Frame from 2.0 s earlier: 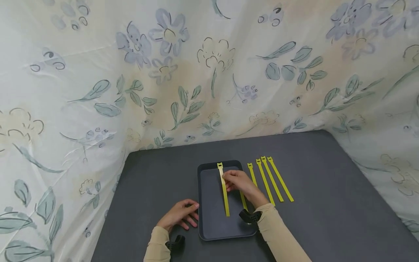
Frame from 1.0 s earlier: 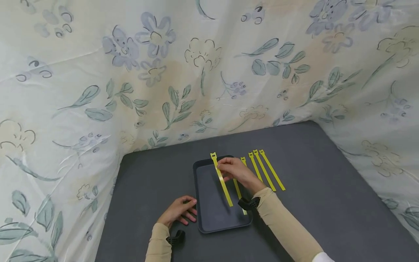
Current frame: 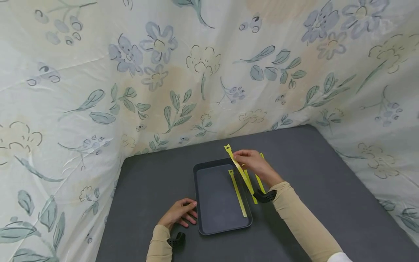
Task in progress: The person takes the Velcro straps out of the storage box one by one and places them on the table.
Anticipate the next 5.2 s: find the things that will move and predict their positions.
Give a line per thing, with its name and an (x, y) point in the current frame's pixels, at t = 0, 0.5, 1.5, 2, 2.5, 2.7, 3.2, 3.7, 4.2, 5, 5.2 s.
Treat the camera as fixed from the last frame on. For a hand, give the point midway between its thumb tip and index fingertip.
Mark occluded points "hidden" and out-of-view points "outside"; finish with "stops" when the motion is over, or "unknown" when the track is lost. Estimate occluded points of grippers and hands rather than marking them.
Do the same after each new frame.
yellow Velcro strap: (240, 170) (256, 161) (274, 154) (278, 158) (277, 163) (277, 163) (278, 165) (277, 166) (278, 167) (277, 171) (277, 171)
right hand: (235, 157) (250, 149) (270, 143) (275, 149) (275, 156) (275, 157) (276, 159) (276, 160) (275, 161) (230, 175) (225, 179)

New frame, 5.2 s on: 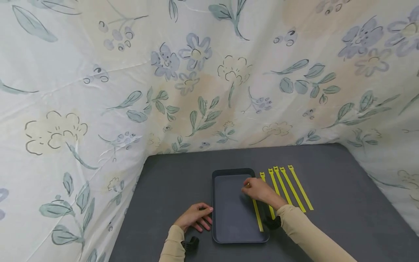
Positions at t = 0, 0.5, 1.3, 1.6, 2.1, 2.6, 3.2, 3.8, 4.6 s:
yellow Velcro strap: (256, 207) (256, 206) (252, 204) (248, 204) (247, 206) (246, 204) (236, 203) (231, 198) (235, 185)
right hand: (244, 189) (243, 194) (247, 196) (243, 197) (243, 198) (244, 197) (233, 193) (229, 186) (232, 174)

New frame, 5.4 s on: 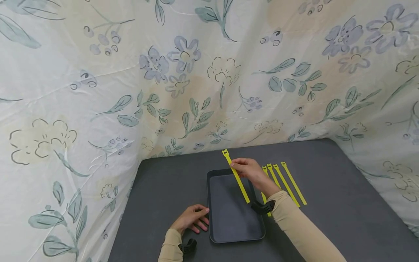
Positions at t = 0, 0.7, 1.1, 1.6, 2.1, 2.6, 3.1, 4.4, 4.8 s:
yellow Velcro strap: (237, 176) (248, 172) (256, 171) (265, 168) (276, 166) (287, 168) (298, 174) (302, 179) (301, 178)
right hand: (232, 164) (245, 159) (253, 157) (262, 154) (273, 152) (285, 154) (295, 159) (301, 172) (300, 171)

